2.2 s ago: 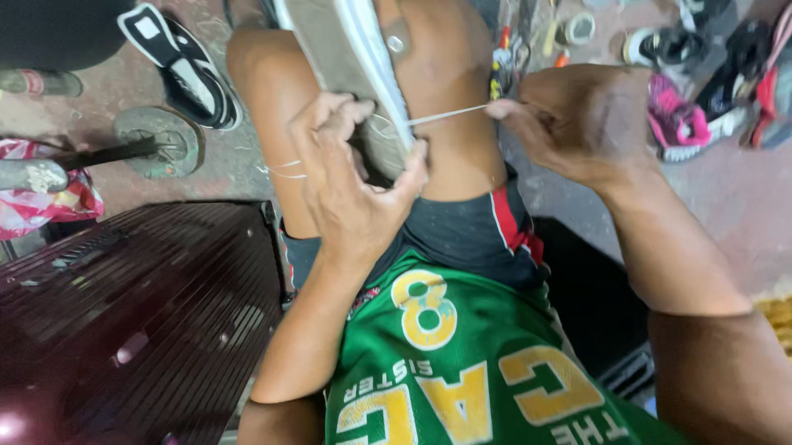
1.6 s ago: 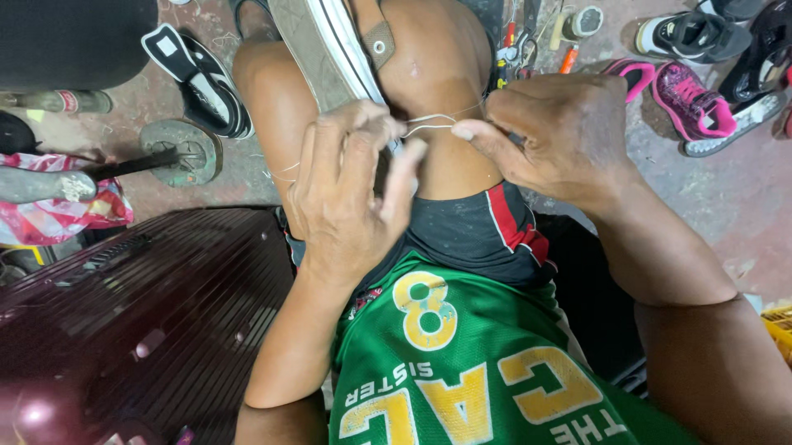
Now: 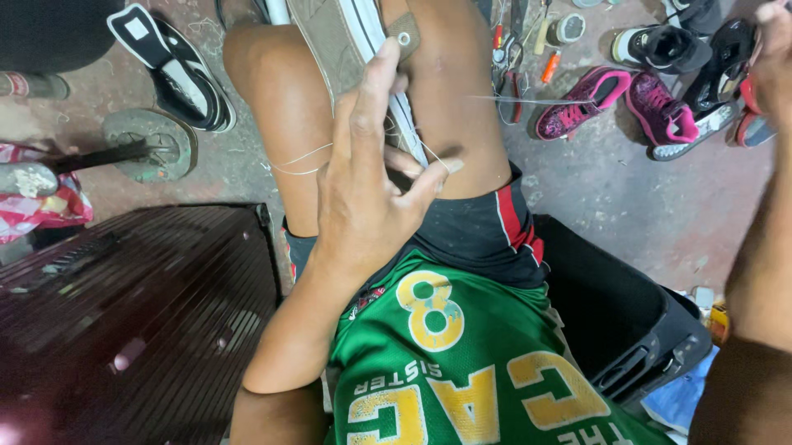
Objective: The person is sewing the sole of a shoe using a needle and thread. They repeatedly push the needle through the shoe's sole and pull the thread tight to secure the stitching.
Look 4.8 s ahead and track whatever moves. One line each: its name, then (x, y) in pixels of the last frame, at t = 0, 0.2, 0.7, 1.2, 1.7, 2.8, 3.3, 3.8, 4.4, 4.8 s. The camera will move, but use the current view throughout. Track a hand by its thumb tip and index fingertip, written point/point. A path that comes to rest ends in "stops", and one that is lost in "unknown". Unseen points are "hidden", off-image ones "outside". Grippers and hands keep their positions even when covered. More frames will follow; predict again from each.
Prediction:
brown canvas sneaker with white sole edge: (353, 56) (362, 52) (365, 93) (356, 81) (357, 80) (363, 64) (378, 68) (363, 62) (360, 63) (378, 69)
wooden-handled stitching awl: hidden hidden (468, 143) (440, 130) (438, 139) (427, 108) hidden hidden (535, 92) (472, 164)
white sewing thread: (433, 151) (439, 125) (382, 128) (379, 126) (316, 170) (381, 122) (421, 121) (353, 131) (444, 79) (468, 107)
left hand: (456, 164)/(381, 53) (461, 159)/(377, 35) (368, 180)/(345, 144) (348, 152)/(337, 141) (225, 201)/(193, 259) (362, 124)/(332, 169) (353, 136)/(348, 130) (383, 141)/(318, 162) (416, 147)/(329, 52) (425, 156)/(347, 73)
right hand: (738, 45)/(747, 17) (541, 106)/(536, 77) (444, 170)/(442, 99) (386, 159)/(387, 101) (384, 160)/(385, 115) (390, 156)/(397, 58) (443, 143)/(455, 123) (465, 72)/(469, 96) (559, 52)/(514, 51) (449, 157)/(426, 133)

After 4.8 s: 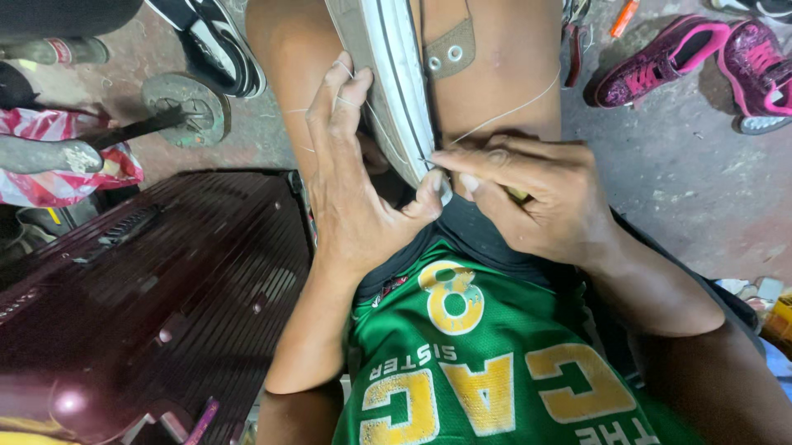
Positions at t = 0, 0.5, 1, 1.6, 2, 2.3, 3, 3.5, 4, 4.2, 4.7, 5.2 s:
brown canvas sneaker with white sole edge: (390, 77) (377, 76) (373, 66) (367, 60) (359, 60) (360, 56) (371, 88) (376, 103) (392, 94) (395, 93) (378, 77) (368, 85)
wooden-handled stitching awl: (495, 184) (487, 182) (433, 132) (500, 107) (482, 103) (465, 104) (455, 121) (440, 150) (445, 153) (442, 154) (491, 130) (544, 149)
white sewing thread: (495, 120) (485, 116) (375, 111) (374, 110) (362, 104) (368, 112) (379, 156) (380, 178) (317, 171) (312, 168) (414, 139) (478, 149)
left hand: (444, 169)/(354, 84) (440, 171)/(349, 86) (428, 156)/(356, 71) (430, 157)/(364, 78) (419, 157)/(355, 71) (418, 150)/(350, 58) (369, 211)/(325, 170) (321, 170)/(348, 169) (405, 167)/(397, 160) (407, 158)/(392, 144) (453, 173)/(386, 136) (469, 184)/(430, 154)
right hand: (470, 171)/(445, 148) (462, 170)/(435, 148) (482, 149)/(443, 132) (464, 121)/(452, 113) (442, 125)/(440, 117) (424, 122)/(436, 110) (465, 124)/(462, 120) (464, 154)/(450, 145) (459, 154)/(460, 149) (456, 166)/(468, 157) (464, 141)/(531, 135) (521, 145)/(584, 153)

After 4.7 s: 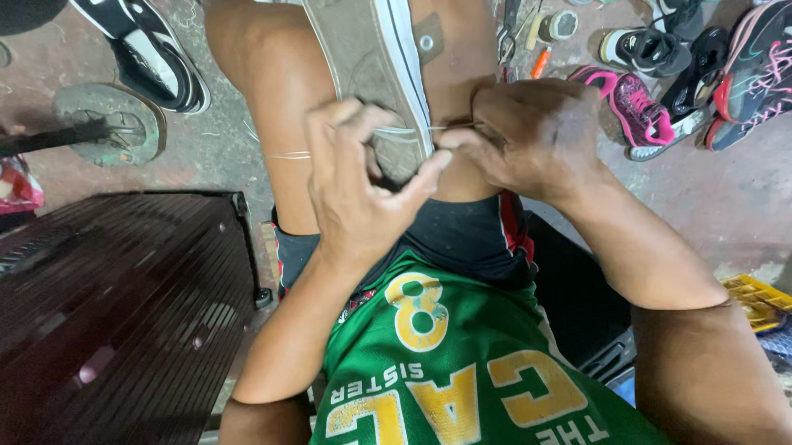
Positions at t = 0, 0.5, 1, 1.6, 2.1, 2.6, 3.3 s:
brown canvas sneaker with white sole edge: (371, 68) (372, 65) (352, 39) (373, 40) (368, 49) (370, 82) (361, 79)
wooden-handled stitching awl: (470, 125) (519, 139) (468, 151) hidden hidden (516, 141) (450, 156)
white sewing thread: (402, 130) (469, 134) (396, 153) (459, 120) (467, 139) (457, 132) (421, 144)
left hand: (440, 161)/(383, 119) (463, 164)/(438, 126) (390, 170)/(380, 121) (458, 178)/(408, 88) (462, 183)/(394, 68) (360, 180)/(338, 148) (374, 164)/(318, 190)
right hand: (447, 135)/(505, 130) (501, 134)/(551, 142) (431, 178)/(439, 133) (528, 108)/(526, 107) (623, 106)/(612, 81) (498, 169)/(496, 100) (388, 163)/(397, 113)

